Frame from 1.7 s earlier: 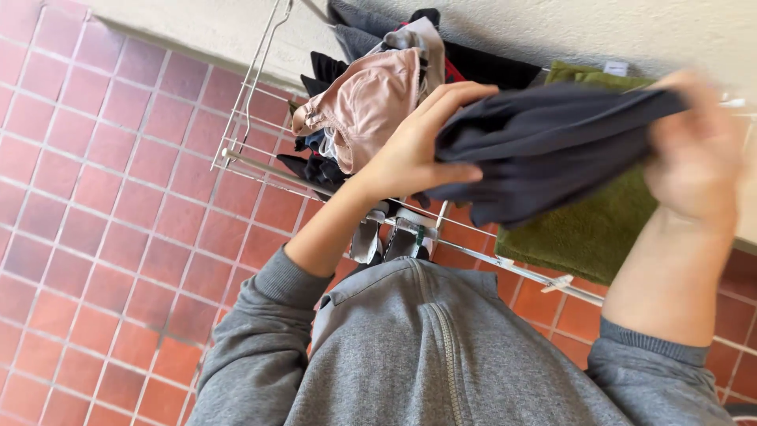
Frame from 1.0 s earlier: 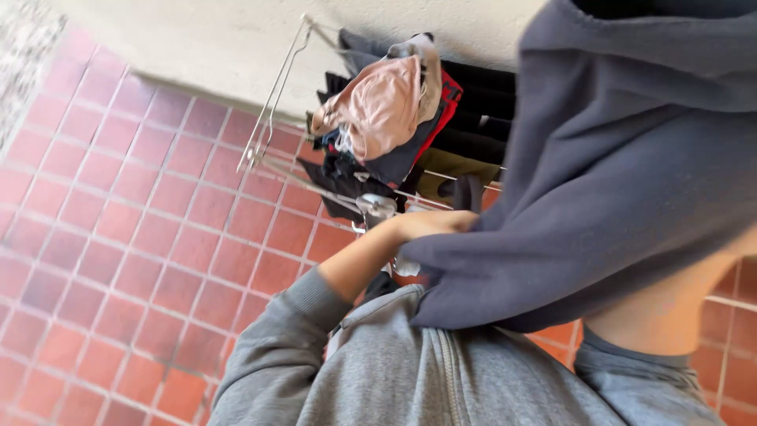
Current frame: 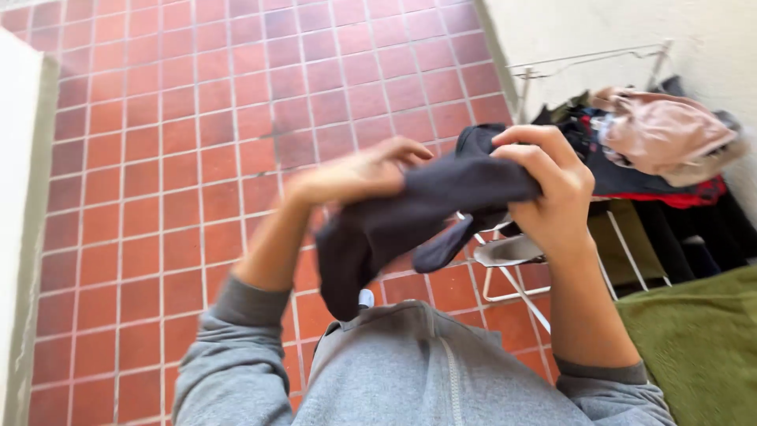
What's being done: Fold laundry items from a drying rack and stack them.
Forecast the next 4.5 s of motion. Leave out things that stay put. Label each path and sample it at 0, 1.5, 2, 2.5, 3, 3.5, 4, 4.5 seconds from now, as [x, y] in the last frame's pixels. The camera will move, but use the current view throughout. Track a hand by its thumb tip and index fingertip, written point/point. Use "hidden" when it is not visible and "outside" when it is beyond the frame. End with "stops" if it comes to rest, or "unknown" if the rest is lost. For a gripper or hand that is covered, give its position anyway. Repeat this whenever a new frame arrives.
dark gray garment: [426, 207] [455, 215] [415, 219] [414, 207] [418, 199] [407, 214] [436, 226] [477, 183]
left hand: [405, 206]/[426, 169] [378, 212]/[386, 177] [318, 150]/[322, 131] [373, 152]/[392, 135] [429, 172]/[445, 157] [404, 179]/[408, 166] [402, 238]/[413, 224] [341, 166]/[349, 149]
right hand: [490, 177]/[490, 155] [556, 162]/[568, 159] [530, 214]/[535, 196] [482, 168]/[485, 161] [440, 168]/[451, 115] [412, 169]/[428, 156] [446, 172]/[455, 155] [583, 142]/[597, 147]

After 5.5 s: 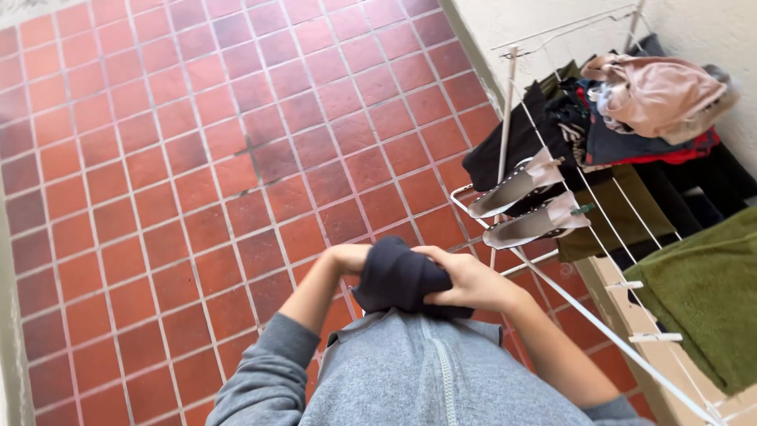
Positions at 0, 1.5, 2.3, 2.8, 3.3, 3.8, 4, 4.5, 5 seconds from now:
dark gray garment: [400, 279] outside outside outside outside outside outside outside [747, 407]
pile of clothes topped with a pink bra: [651, 104] [651, 104] [578, 148] [577, 136] [666, 147] [698, 322] [713, 329] [739, 353] [700, 350]
folded olive green towel: [704, 296] [704, 296] [704, 296] [704, 296] [704, 296] [704, 296] [704, 296] [704, 296] [689, 334]
left hand: [398, 258]/[409, 260] [651, 323]/[671, 291] [586, 125]/[565, 100] [586, 114]/[575, 117] [692, 123]/[670, 103] [692, 317]/[672, 276] [707, 313]/[679, 285] [716, 304]/[676, 287] [675, 308]/[629, 281]
right hand: [429, 301]/[413, 247] [725, 360]/outside [587, 181]/[579, 198] [580, 158]/[585, 173] [665, 189]/[667, 190] [691, 355]/[690, 352] [710, 366]/[719, 380] [755, 396]/outside [727, 388]/[721, 391]

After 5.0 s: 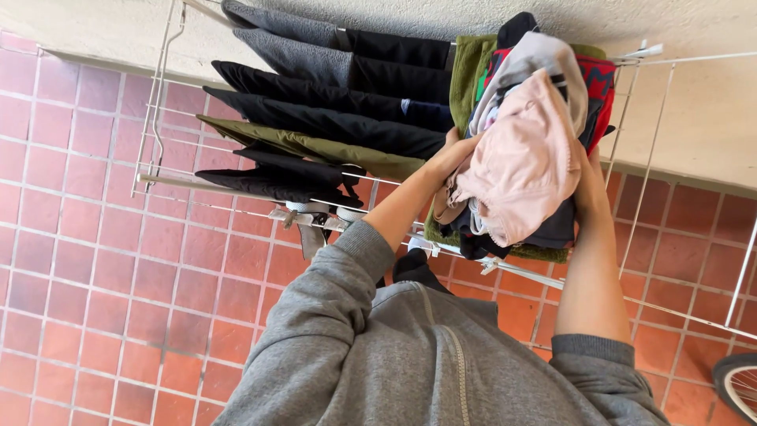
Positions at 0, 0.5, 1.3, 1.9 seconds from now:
pile of clothes topped with a pink bra: [530, 144] [430, 112] [284, 125] [271, 119]
folded olive green towel: [511, 144] [410, 108] [292, 123] [281, 124]
left hand: [487, 132]/[455, 129] [385, 95]/[370, 65] [236, 114]/[212, 85] [313, 150]/[283, 94]
right hand: [575, 144]/[582, 135] [451, 118]/[470, 99] [425, 137]/[433, 121] [600, 140]/[602, 145]

